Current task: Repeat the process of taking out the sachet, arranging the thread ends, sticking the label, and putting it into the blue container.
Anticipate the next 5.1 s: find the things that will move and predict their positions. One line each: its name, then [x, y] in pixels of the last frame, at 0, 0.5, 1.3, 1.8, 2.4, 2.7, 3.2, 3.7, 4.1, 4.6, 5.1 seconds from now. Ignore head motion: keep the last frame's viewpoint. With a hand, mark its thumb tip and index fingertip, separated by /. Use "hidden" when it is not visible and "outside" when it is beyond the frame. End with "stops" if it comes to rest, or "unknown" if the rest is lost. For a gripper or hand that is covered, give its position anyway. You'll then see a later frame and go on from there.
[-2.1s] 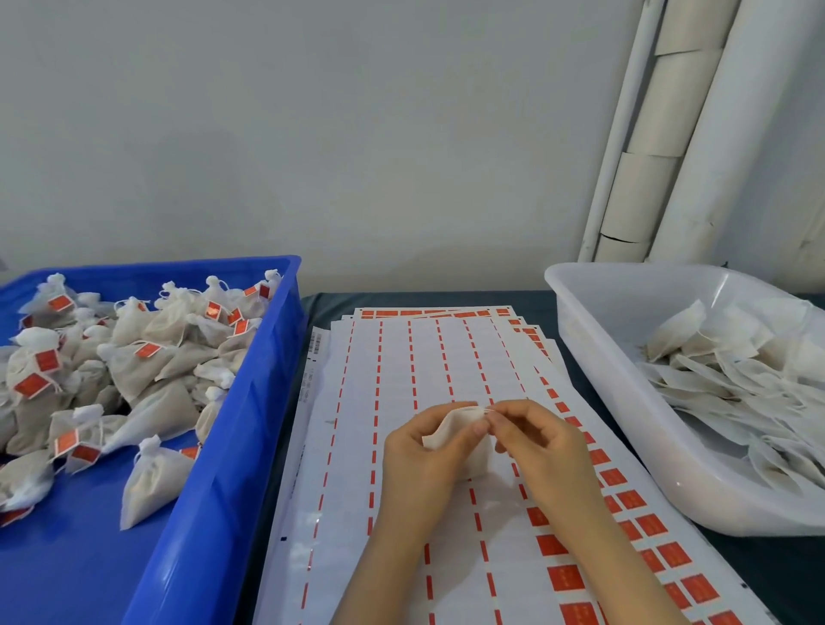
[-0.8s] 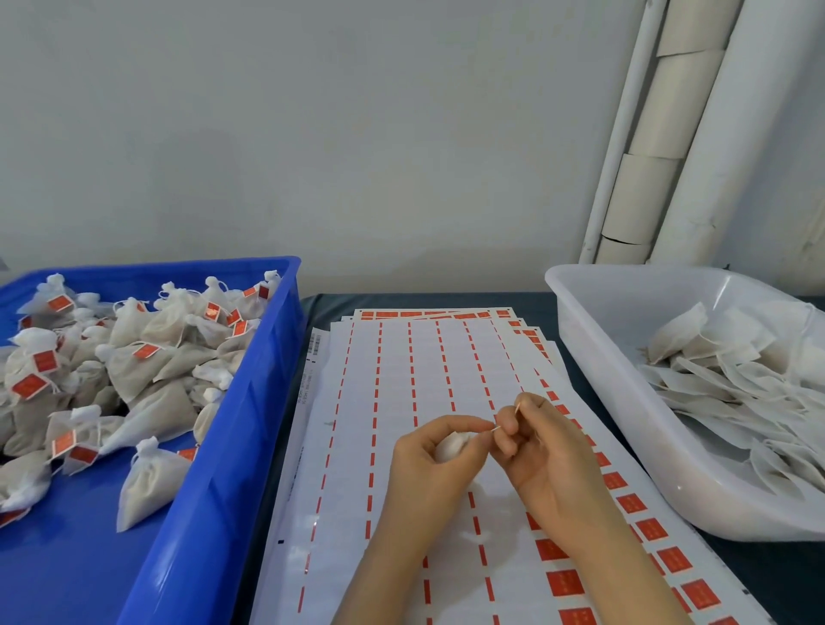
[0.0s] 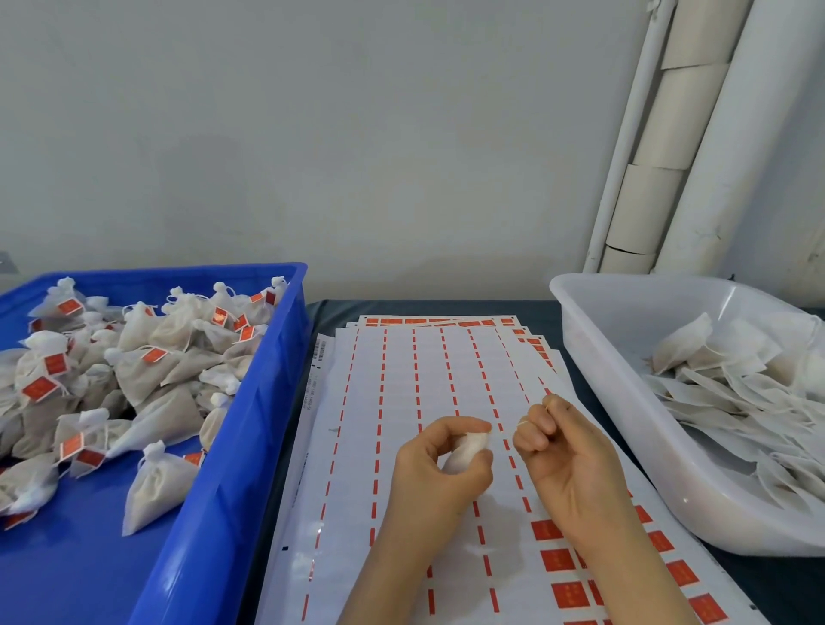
white drawstring sachet: [465, 452] [459, 449] [461, 432] [458, 442] [465, 440] [452, 436] [467, 449] [456, 439] [458, 461] [484, 487] [478, 476]
left hand: [490, 446]/[487, 424] [461, 445]/[474, 447] [473, 424]/[471, 406] [457, 439]/[473, 429] [451, 421]/[448, 429] [434, 416]/[446, 407] [448, 423]/[453, 427] [450, 414]/[460, 407] [443, 411]/[463, 406] [483, 441]/[508, 459] [477, 432]/[496, 436]
right hand: [546, 397]/[538, 399] [477, 440]/[482, 440] [462, 456]/[459, 451] [463, 457]/[460, 452] [454, 456]/[460, 455] [449, 460]/[455, 454] [449, 467]/[451, 470] [453, 458]/[458, 447] [464, 447]/[467, 446] [490, 437]/[489, 427] [490, 435]/[484, 418]

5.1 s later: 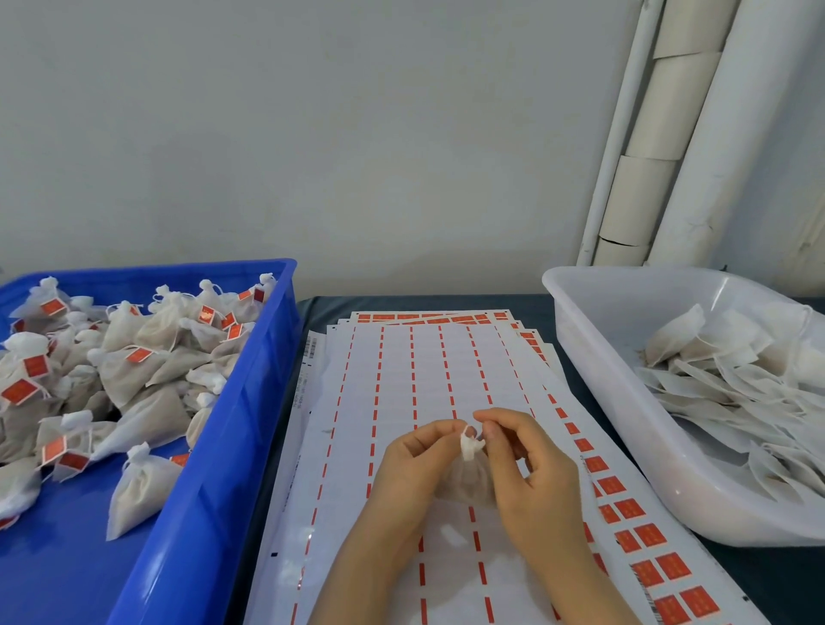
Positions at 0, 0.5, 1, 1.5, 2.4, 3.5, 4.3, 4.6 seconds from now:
white drawstring sachet: [469, 473] [465, 484] [461, 491] [451, 500] [482, 476] [484, 517] [524, 590] [518, 584]
left hand: [469, 428]/[488, 432] [456, 427]/[478, 436] [464, 419]/[482, 430] [459, 425]/[477, 438] [498, 447]/[500, 438] [500, 435]/[518, 451] [502, 444]/[519, 443] [498, 434]/[513, 443]
right hand: [481, 431]/[474, 413] [478, 432]/[464, 409] [473, 430]/[466, 417] [472, 431]/[462, 419] [509, 419]/[515, 424] [542, 401]/[530, 399] [506, 429]/[488, 428] [502, 415]/[482, 401]

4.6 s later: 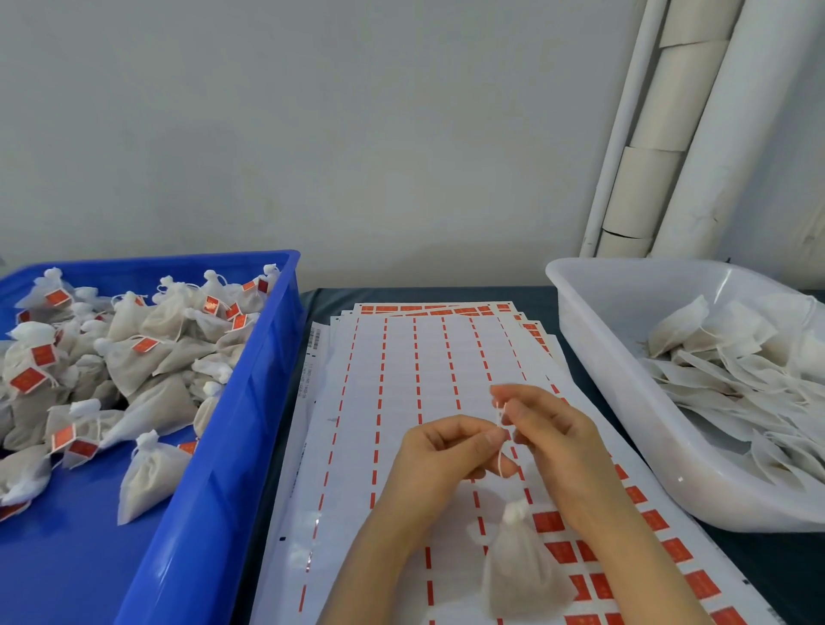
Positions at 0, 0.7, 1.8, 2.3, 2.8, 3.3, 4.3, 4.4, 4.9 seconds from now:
white drawstring sachet: [523, 567] [508, 568] [496, 568] [496, 573] [496, 573] [498, 566] stops
red sticker label: [550, 521] [550, 521] [550, 521] [559, 518] [567, 515] [600, 488] [476, 421] stops
left hand: [503, 422]/[518, 431] [494, 427]/[514, 442] [505, 450]/[522, 469] [506, 461]/[519, 480] [486, 437]/[507, 454] [481, 426]/[490, 427] [462, 407]/[482, 409] stops
right hand: [508, 403]/[487, 390] [521, 520]/[542, 470] [509, 511]/[516, 483] [513, 507]/[514, 495] [556, 488]/[563, 485] [609, 488]/[616, 479] [475, 413]/[486, 378] stops

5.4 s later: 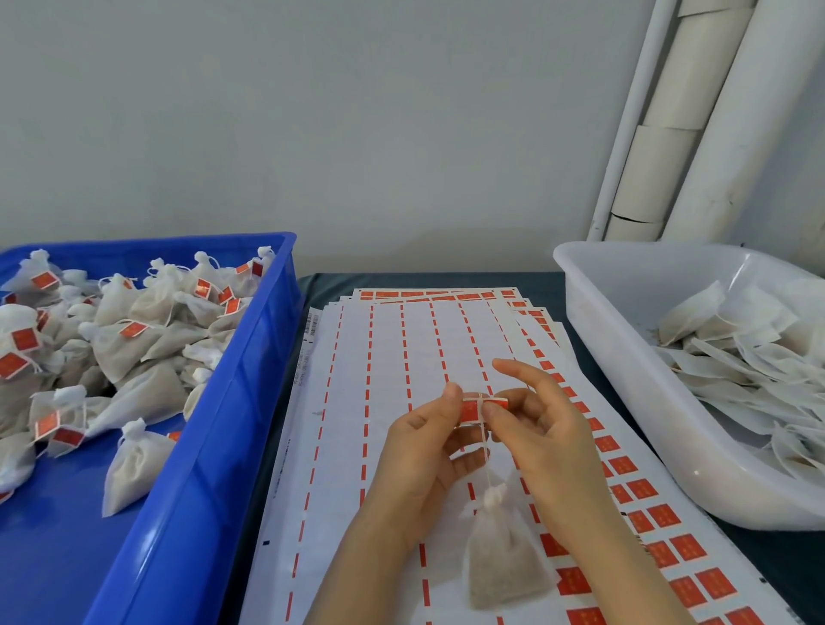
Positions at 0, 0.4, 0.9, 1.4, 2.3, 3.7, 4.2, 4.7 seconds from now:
white drawstring sachet: [504, 554] [499, 544] [494, 534] [494, 534] [491, 533] stops
red sticker label: [482, 408] [478, 402] [473, 398] [480, 400] [480, 397] [475, 399] [479, 408] [461, 428]
left hand: [466, 385]/[498, 397] [476, 399]/[493, 389] [463, 390]/[451, 389] [467, 392]/[480, 385] [471, 396]/[484, 384] [463, 391]/[469, 384] [474, 399]/[475, 403] [445, 425]/[453, 427]
right hand: [478, 399]/[495, 360] [484, 399]/[485, 392] [488, 404]/[480, 389] [481, 401]/[478, 384] [491, 395]/[519, 389] [471, 411]/[474, 390] [480, 401]/[485, 401] [459, 415]/[459, 426]

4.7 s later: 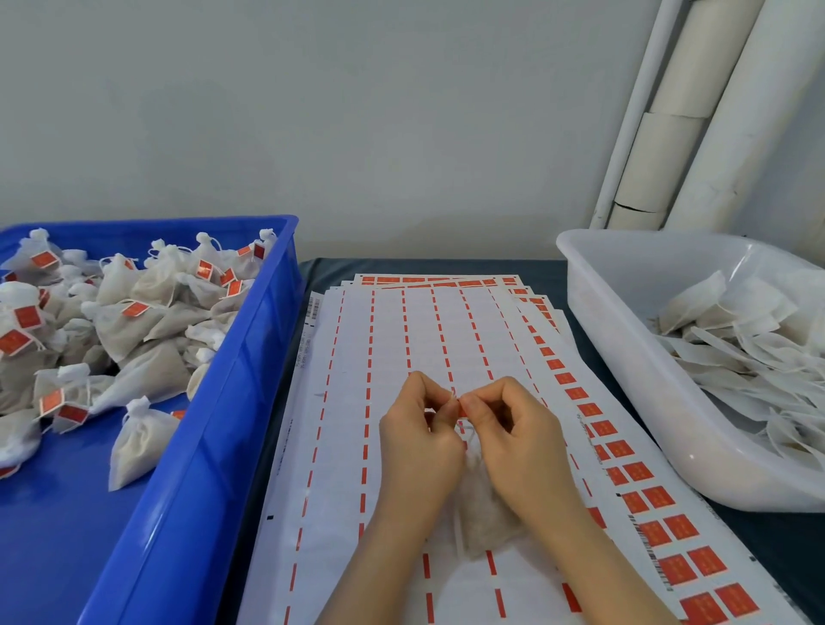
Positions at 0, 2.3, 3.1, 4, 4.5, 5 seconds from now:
white drawstring sachet: [483, 510] [78, 568] stops
red sticker label: [462, 410] [116, 532] hidden hidden hidden hidden
white drawstring sachet: hidden hidden hidden [619, 313] [477, 411] [480, 418]
mostly used sticker sheet: [423, 432] [423, 432] [423, 432] [443, 399] [433, 398] [433, 398]
left hand: [445, 408]/[453, 409] [448, 360]/[480, 364] [450, 383]/[469, 392] [482, 415]/[475, 383] [486, 391]/[479, 391] [502, 382]/[500, 377]
right hand: [460, 397]/[460, 407] [519, 328]/[507, 312] [789, 409]/[799, 425] [683, 247]/[651, 237] [497, 371]/[499, 350] [510, 374]/[506, 375]

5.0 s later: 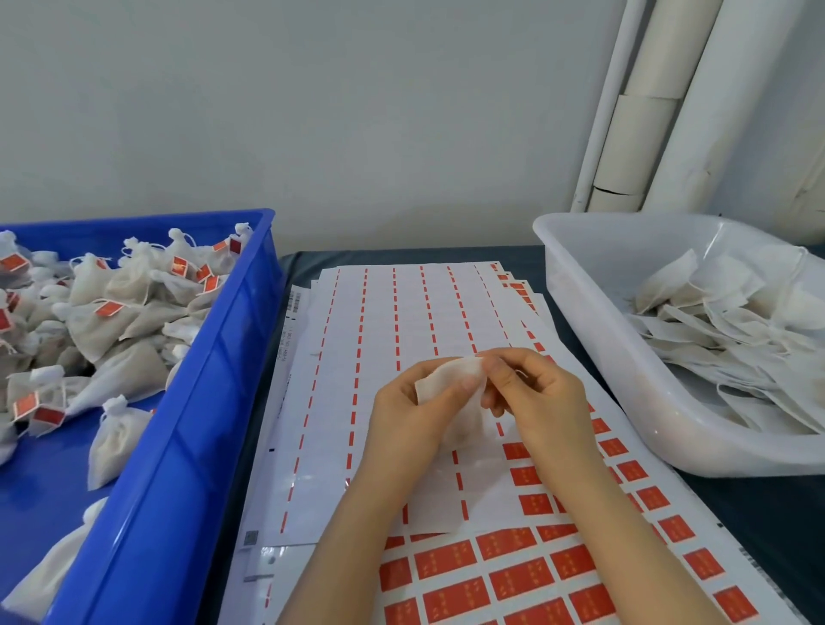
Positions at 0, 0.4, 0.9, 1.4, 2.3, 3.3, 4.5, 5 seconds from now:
white drawstring sachet: [456, 401] [448, 403] [449, 399] [439, 398] [453, 391] [426, 370] [431, 382] [429, 379]
left hand: [477, 364]/[474, 359] [465, 361]/[475, 368] [471, 370]/[465, 372] [478, 369]/[489, 378] [451, 393]/[451, 402] [439, 373]/[437, 360] [428, 380]/[419, 352] [426, 363]/[442, 372]
right hand: [485, 357]/[480, 357] [477, 360]/[474, 359] [525, 341]/[509, 348] [503, 351]/[496, 364] [461, 385]/[460, 378] [438, 406]/[441, 404] [438, 409]/[439, 406] [437, 404]/[448, 401]

